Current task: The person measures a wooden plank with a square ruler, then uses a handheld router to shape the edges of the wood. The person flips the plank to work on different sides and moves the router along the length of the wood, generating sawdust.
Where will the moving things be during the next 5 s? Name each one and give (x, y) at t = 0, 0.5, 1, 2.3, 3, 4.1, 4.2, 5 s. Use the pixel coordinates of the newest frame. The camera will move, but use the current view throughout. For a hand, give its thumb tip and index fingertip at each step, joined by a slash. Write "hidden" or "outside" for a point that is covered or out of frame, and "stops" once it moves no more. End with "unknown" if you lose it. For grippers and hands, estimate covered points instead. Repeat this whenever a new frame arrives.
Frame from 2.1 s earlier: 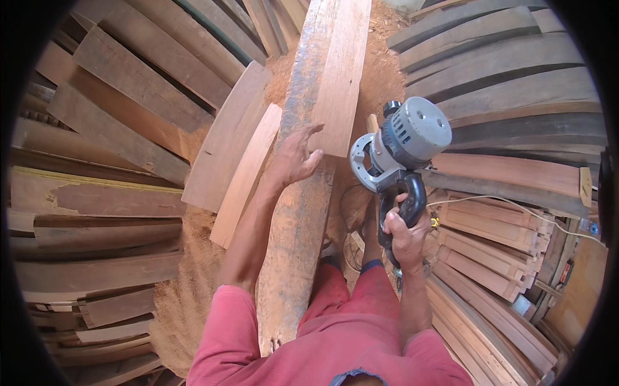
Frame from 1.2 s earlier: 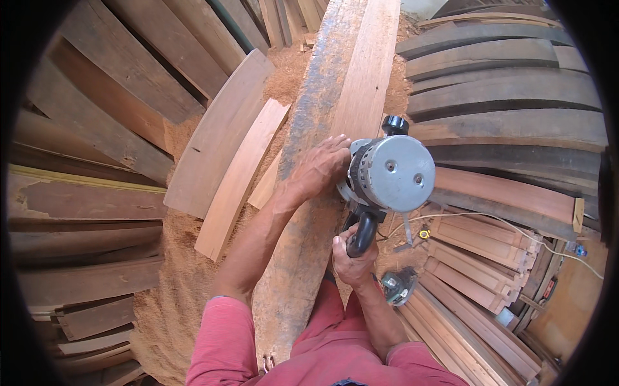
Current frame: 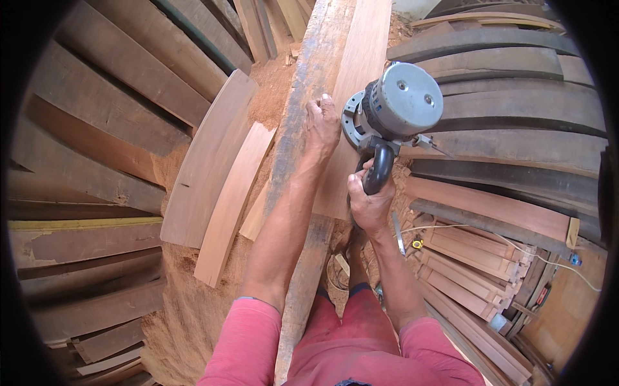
grey handheld router: (392, 111) (400, 51) (400, 1) (410, 206) (412, 233) (413, 228) (412, 227) (401, 216)
light grooved wooden plank: (360, 82) (355, 81) (359, 62) (354, 74) (318, 118) (319, 140) (318, 141) (322, 133)
left hand: (324, 96)/(320, 105) (333, 99)/(324, 110) (336, 110)/(325, 117) (353, 114)/(318, 88) (275, 152)/(273, 129) (325, 163)/(301, 130) (325, 163)/(301, 129) (323, 218)/(307, 173)
right hand: (352, 178)/(363, 167) (368, 108)/(376, 100) (380, 39)/(385, 34) (412, 210)/(410, 216) (415, 243)/(415, 243) (419, 239)/(420, 239) (419, 238)/(420, 239) (406, 232)/(410, 227)

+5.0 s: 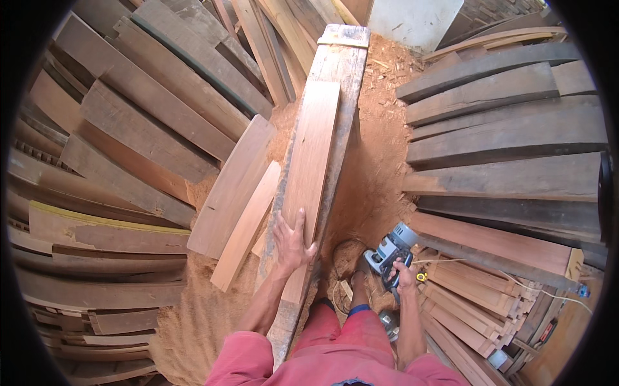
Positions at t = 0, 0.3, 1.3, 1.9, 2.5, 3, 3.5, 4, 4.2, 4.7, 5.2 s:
grey handheld router: (391, 249) (393, 238) (381, 240) (343, 258) (350, 247) (350, 237) (352, 223) (353, 203) (357, 192) (360, 164) (364, 140)
light grooved wooden plank: (309, 179) (330, 147) (334, 154) (330, 169) (328, 160) (327, 158) (332, 150) (335, 145) stops
left hand: (314, 245)/(301, 208) (332, 206)/(322, 168) (312, 209)/(314, 190) (310, 249)/(314, 235) (316, 239)/(317, 227) (314, 219)/(311, 206) (307, 211)/(308, 207) stops
right hand: (394, 264)/(398, 260) (392, 258)/(396, 254) (366, 294)/(373, 281) (306, 300)/(315, 294) (312, 289)/(319, 285) (314, 281)/(319, 277) (318, 271)/(326, 264) (322, 253)/(330, 246) (326, 244)/(333, 237) (334, 218)/(340, 210) (338, 196)/(346, 188)

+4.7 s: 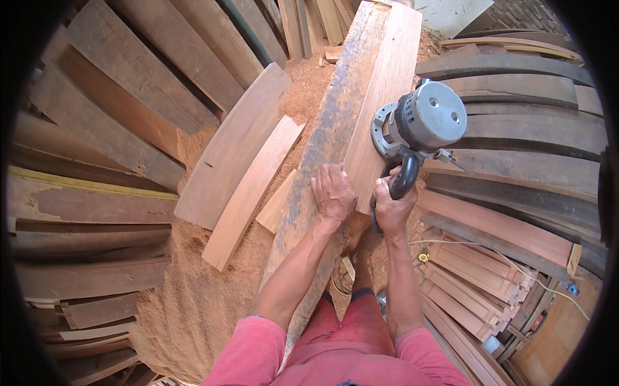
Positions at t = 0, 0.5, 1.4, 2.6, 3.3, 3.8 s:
grey handheld router: (420, 122) (424, 97) (428, 68) (432, 30) (431, 13) (431, 5)
light grooved wooden plank: (384, 95) (380, 95) (382, 98) (387, 84) (389, 83) (393, 78)
left hand: (343, 174)/(341, 168) (342, 176)/(339, 168) (367, 125)/(355, 115) (375, 99)/(363, 94) (375, 102)/(363, 97) (376, 105)/(364, 98)
right hand: (382, 181)/(390, 172) (387, 155)/(397, 147) (400, 116)/(407, 109) (410, 68)/(415, 63) (415, 43)/(418, 41) (417, 32)/(421, 29)

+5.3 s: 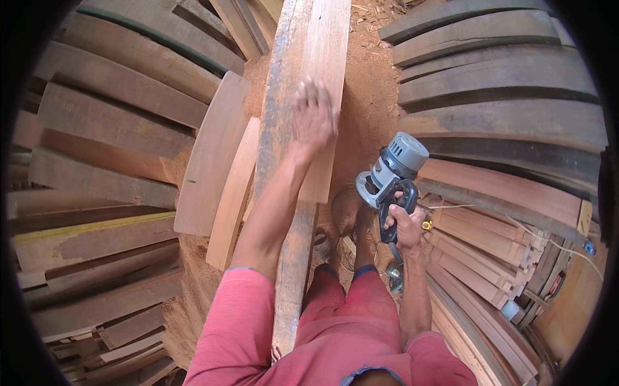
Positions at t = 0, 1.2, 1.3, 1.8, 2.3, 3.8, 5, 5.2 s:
grey handheld router: (394, 172) (313, 247) (314, 244) (314, 219) (316, 190) (343, 24) (404, 2) (401, 59)
light grooved wooden plank: (323, 87) (318, 114) (316, 113) (317, 103) (320, 89) (327, 68) (334, 67) (330, 73)
left hand: (334, 112)/(318, 88) (310, 207)/(313, 193) (310, 206)/(311, 196) (314, 189)/(316, 177) (319, 169)/(321, 152) (318, 88)/(307, 89) (314, 91)/(301, 99) (311, 89)/(299, 100)
right hand: (394, 207)/(397, 196) (306, 269)/(313, 263) (310, 267)/(317, 263) (315, 254)/(320, 252) (318, 235)/(326, 228) (340, 102)/(347, 90) (405, 0)/(404, 4) (409, 62)/(406, 65)

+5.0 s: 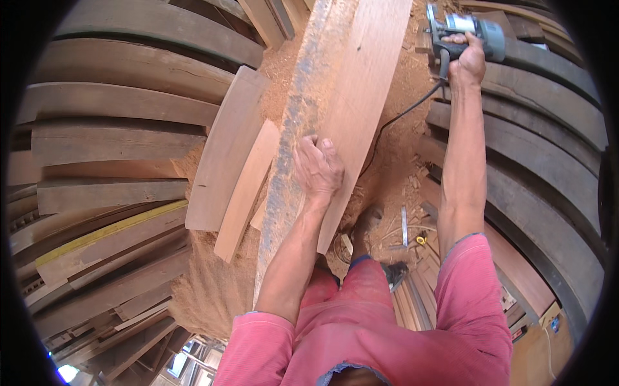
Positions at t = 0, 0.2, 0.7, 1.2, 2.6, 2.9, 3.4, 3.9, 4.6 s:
grey handheld router: (466, 38) (438, 101) (398, 154) (390, 168) (389, 178) stops
light grooved wooden plank: (357, 108) (348, 115) (330, 135) (315, 140) (325, 174) (322, 178) (328, 196) (274, 220) (231, 215)
left hand: (329, 141)/(314, 140) (325, 139)/(312, 141) (321, 138)/(305, 141) (319, 138)/(297, 135) (290, 262)/(287, 242) (293, 283)/(279, 254) (300, 290)/(284, 271) (269, 305)/(245, 287) (286, 286)/(272, 269)
right hand: (466, 30)/(463, 37) (447, 96)/(442, 100) (402, 151)/(402, 153) (388, 192)/(387, 194) (371, 253)/(374, 245) (358, 235)/(365, 225) (301, 230)/(321, 215) (262, 259)/(267, 246) (304, 271)/(304, 253)

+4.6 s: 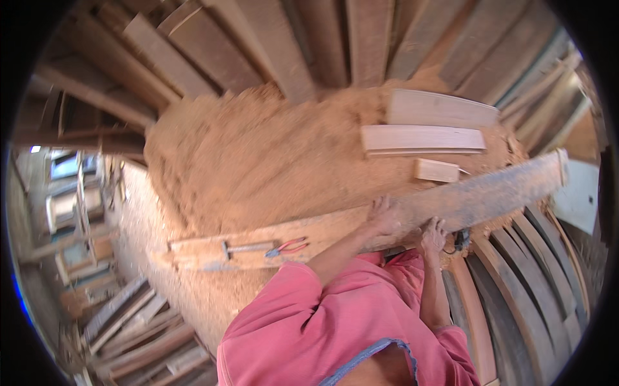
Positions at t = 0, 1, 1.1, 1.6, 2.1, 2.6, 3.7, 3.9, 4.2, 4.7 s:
hammer with wooden handle: (247, 248) (243, 252) (247, 255) (282, 242) (280, 232) (396, 298) (377, 321) (358, 329) (355, 327) (380, 324)
red-handled pliers: (286, 248) (286, 248) (286, 248) (295, 247) (346, 278) (399, 307) (361, 327) (347, 332) (361, 311) (401, 336)
left hand: (398, 225)/(396, 202) (252, 255)/(254, 241) (253, 255)/(255, 243) (294, 249)/(284, 234) (300, 230)/(302, 218) (388, 285)/(396, 282) (365, 299)/(365, 307) (347, 307)/(345, 314) (341, 306)/(343, 314) (364, 305)/(368, 310)
right hand: (420, 228)/(437, 216) (412, 231)/(434, 217) (411, 230)/(430, 218) (412, 223)/(423, 213) (420, 242)/(421, 241) (350, 314)/(344, 313) (346, 312)/(341, 303) (355, 308)/(350, 301) (356, 292)/(356, 290) (381, 313)/(379, 310)

